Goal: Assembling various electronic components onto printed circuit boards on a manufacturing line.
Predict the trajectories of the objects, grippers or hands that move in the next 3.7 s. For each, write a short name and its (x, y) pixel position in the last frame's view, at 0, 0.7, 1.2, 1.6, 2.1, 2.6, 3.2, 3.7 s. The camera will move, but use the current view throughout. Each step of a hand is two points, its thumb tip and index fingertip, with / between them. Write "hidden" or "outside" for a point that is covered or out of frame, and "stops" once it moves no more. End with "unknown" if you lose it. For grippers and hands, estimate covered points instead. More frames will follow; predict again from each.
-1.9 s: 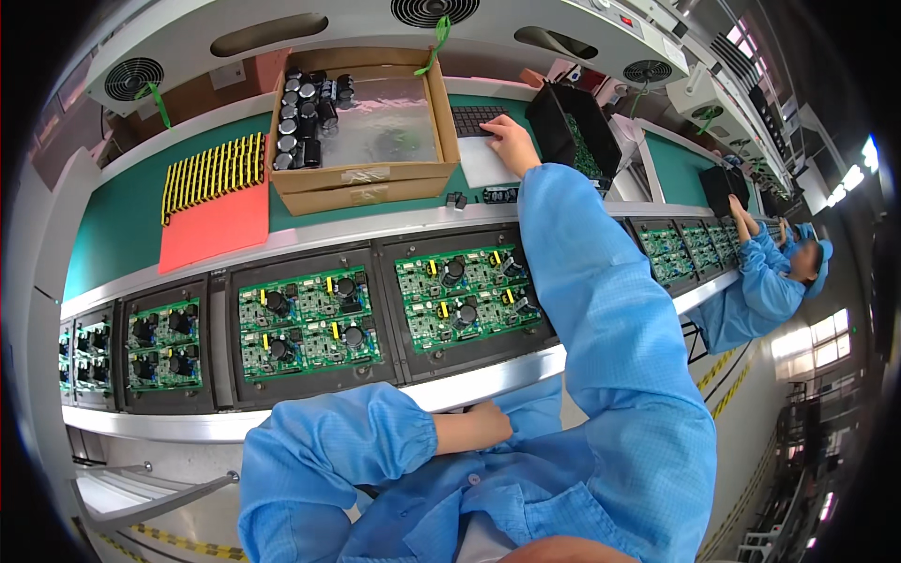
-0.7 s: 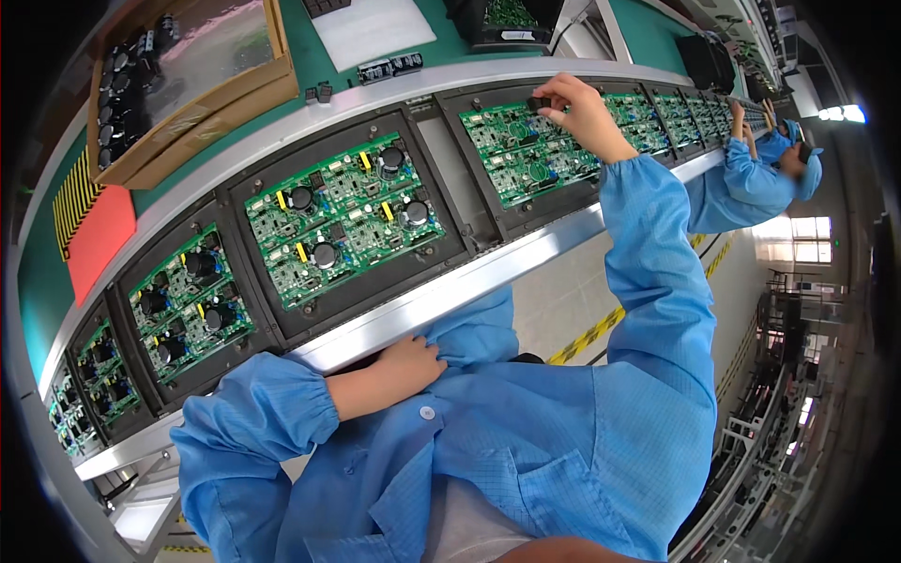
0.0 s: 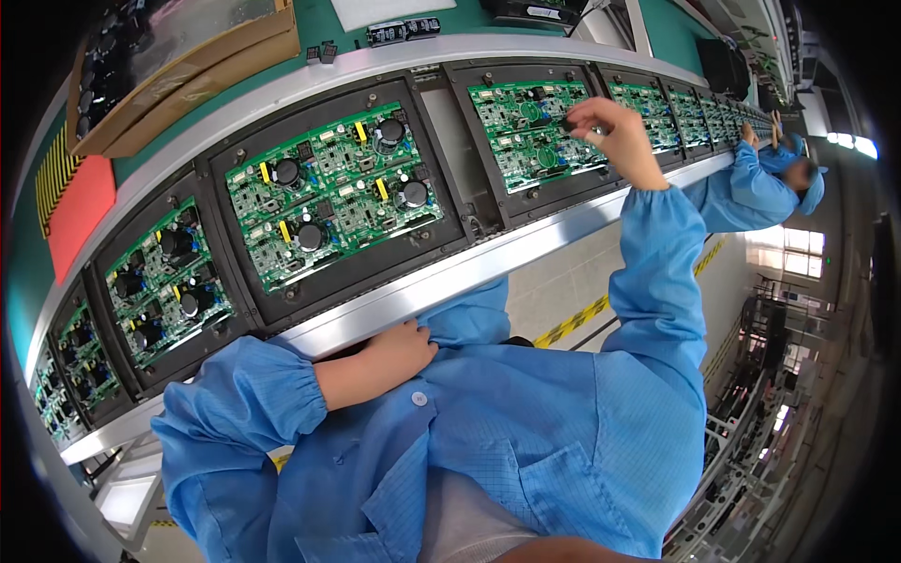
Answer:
black rectangular component: (569, 124) hidden hidden (549, 137) stops
black rectangular component: hidden hidden outside (546, 1) (590, 90) (570, 88) stops
black rectangular component: hidden hidden hidden hidden hidden (613, 123) (602, 128) (565, 134)
left hand: (412, 356)/(420, 348) (421, 350)/(428, 343) (426, 337)/(423, 334) (427, 342)/(426, 335) (421, 348)/(431, 338) (422, 347)/(431, 337) (431, 339)/(437, 332) (433, 336)/(434, 334)
right hand: (576, 133)/(573, 116) outside outside (543, 8)/outside (593, 98)/(587, 82) (617, 133)/(612, 114) (609, 136)/(604, 126) (613, 131)/(616, 127)

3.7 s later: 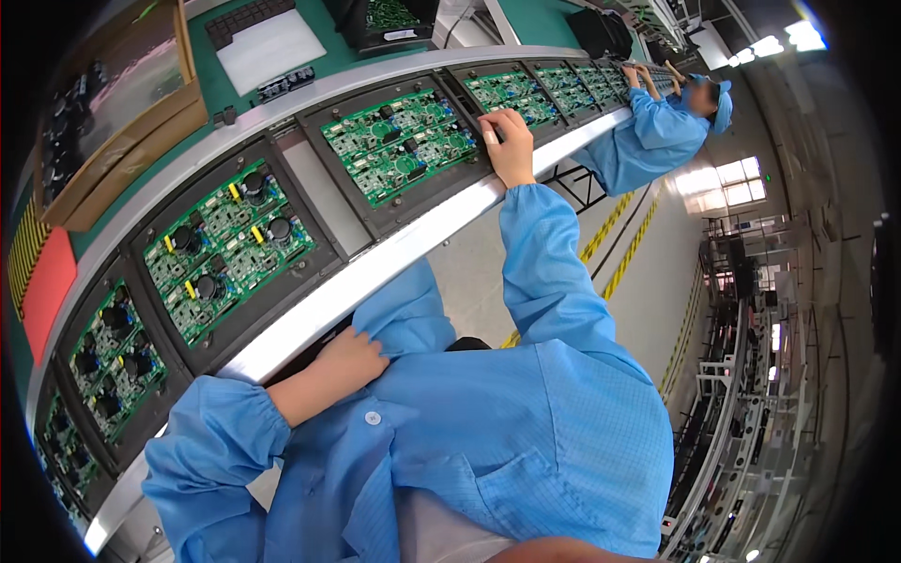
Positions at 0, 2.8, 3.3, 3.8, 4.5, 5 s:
yellow and black transformer: hidden hidden (401, 44) (367, 126) (357, 132) (348, 134)
right hand: (482, 124)/(483, 120) (41, 280)/(40, 272) (398, 54)/(405, 36) (371, 134)/(359, 117) (359, 138)/(351, 120) (389, 168)/(382, 142)

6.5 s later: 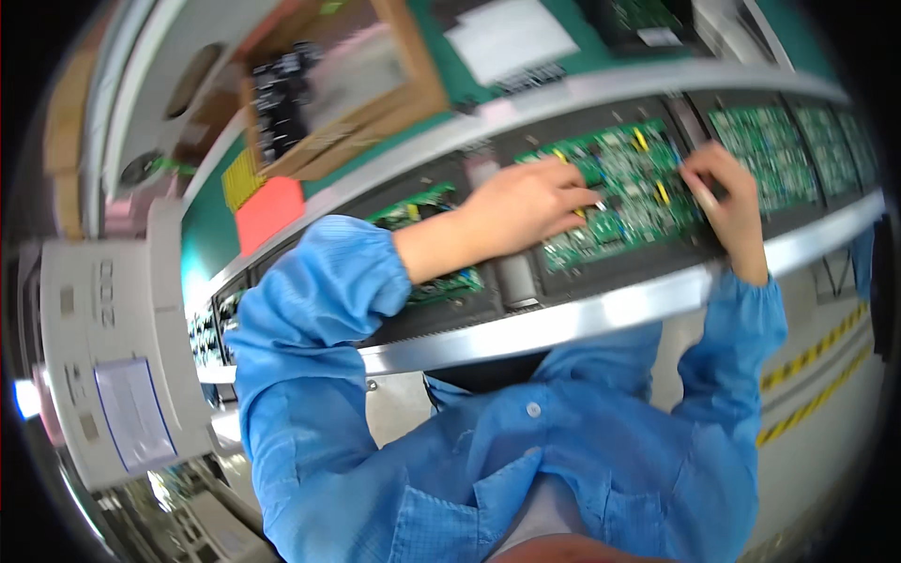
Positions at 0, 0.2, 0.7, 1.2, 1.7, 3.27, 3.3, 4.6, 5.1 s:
yellow and black transformer: (580, 214) (559, 219) stops
black cylindrical capacitor: hidden hidden hidden (314, 46) (521, 28) (554, 162) (552, 161) (558, 168) (558, 168)
black cylindrical capacitor: hidden hidden hidden hidden (545, 78) (646, 139) (645, 139) (634, 154) (604, 118)
black cylindrical capacitor: hidden hidden hidden (375, 83) (375, 83) (375, 83) (375, 83) (404, 72) (439, 95)
left hand: (580, 226)/(591, 203) (418, 93)/(436, 72) (329, 61)/(297, 40) (323, 48)/(322, 36) (523, 27)/(521, 18) (554, 179)/(560, 145) (555, 179)/(560, 145) (376, 96)/(401, 81) (287, 107)/(308, 89)
right hand: (689, 176)/(694, 172) (699, 165)/(699, 162) (709, 150)/(708, 148) (680, 92)/(677, 89) (546, 101)/(529, 31) (656, 146)/(646, 123) (657, 148)/(647, 125) (636, 159)/(634, 133) (590, 134)/(592, 118)

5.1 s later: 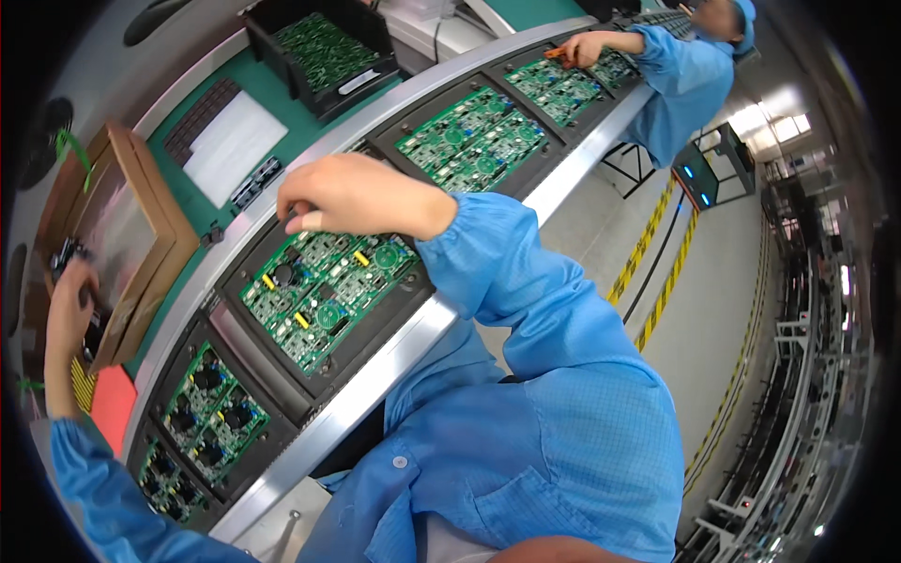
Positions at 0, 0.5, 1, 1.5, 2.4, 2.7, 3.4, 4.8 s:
black cylindrical capacitor: (301, 210) hidden hidden hidden hidden hidden hidden (235, 346)
black cylindrical capacitor: hidden (96, 308) (245, 319) (295, 323) hidden hidden (250, 401) (239, 425)
black cylindrical capacitor: (173, 258) (212, 278) (264, 302) (333, 245) (406, 236) (391, 218) (289, 338) (277, 374)
left hand: (79, 306)/(88, 281) (90, 322)/(84, 297) (281, 316)/(254, 288) (303, 336)/(297, 295) (331, 321)/(331, 314) (335, 288)/(341, 272) (254, 412)/(245, 390) (246, 437)/(237, 417)
right hand: (294, 234)/(292, 216) (297, 219)/(294, 209) (287, 323)/(236, 300) (356, 244)/(326, 239) (415, 236)/(390, 224) (415, 209)/(383, 207) (301, 350)/(281, 334) (255, 329)/(246, 317)

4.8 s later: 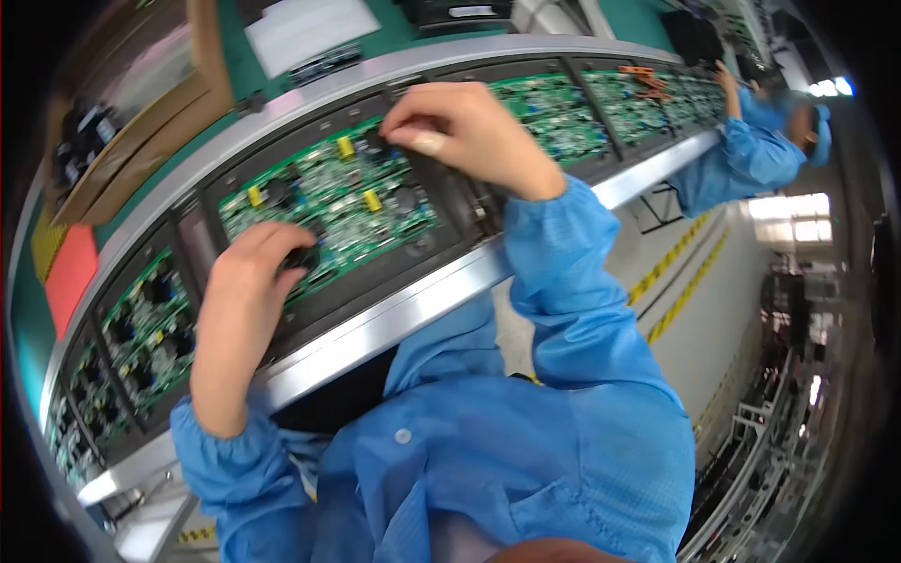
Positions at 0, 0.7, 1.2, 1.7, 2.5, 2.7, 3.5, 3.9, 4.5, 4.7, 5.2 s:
small green components: hidden hidden hidden hidden outside (408, 160) (389, 239) (381, 227) (631, 121) (607, 119) (587, 121)
left hand: (297, 276)/(304, 241) (303, 253)/(308, 216) (301, 211)/(303, 204) (301, 208)/(306, 201) (309, 190)/(315, 177) (347, 243)/(353, 208) (383, 257)/(391, 228) (368, 238)/(367, 222) (366, 226)/(366, 212) (370, 232)/(372, 214) (370, 232)/(373, 215)
right hand: (397, 140)/(391, 125) (445, 98)/(440, 87) outside outside outside (417, 158)/(412, 136) (395, 250)/(383, 216) (391, 226)/(376, 200) (633, 126)/(628, 114) (609, 119)/(606, 107) (592, 129)/(591, 116)

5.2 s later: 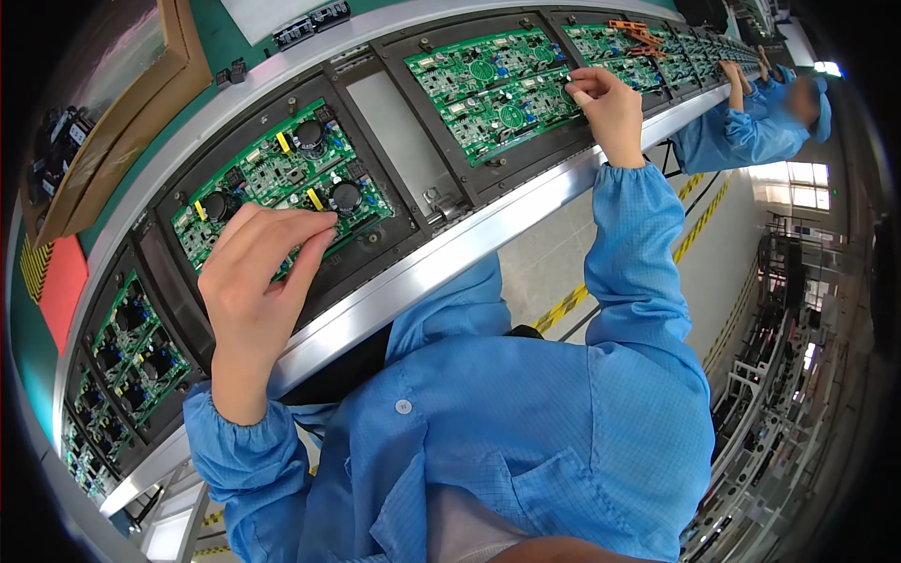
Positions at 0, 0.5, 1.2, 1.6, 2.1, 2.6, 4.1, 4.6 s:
black rectangular component: hidden hidden hidden hidden hidden hidden outside (462, 55)
black rectangular component: hidden hidden hidden hidden hidden hidden outside (531, 46)
left hand: (322, 235)/(321, 219) (383, 246)/(389, 225) (464, 117)/(483, 111) (450, 119)/(476, 111) (456, 115)/(476, 108) (462, 122)/(467, 116) outside (449, 59)/(457, 51)
right hand: (575, 90)/(573, 76) (568, 87)/(567, 73) (584, 66)/(588, 65) (586, 52)/(593, 65) (575, 55)/(576, 60) (565, 55)/(569, 64) outside (534, 53)/(521, 36)

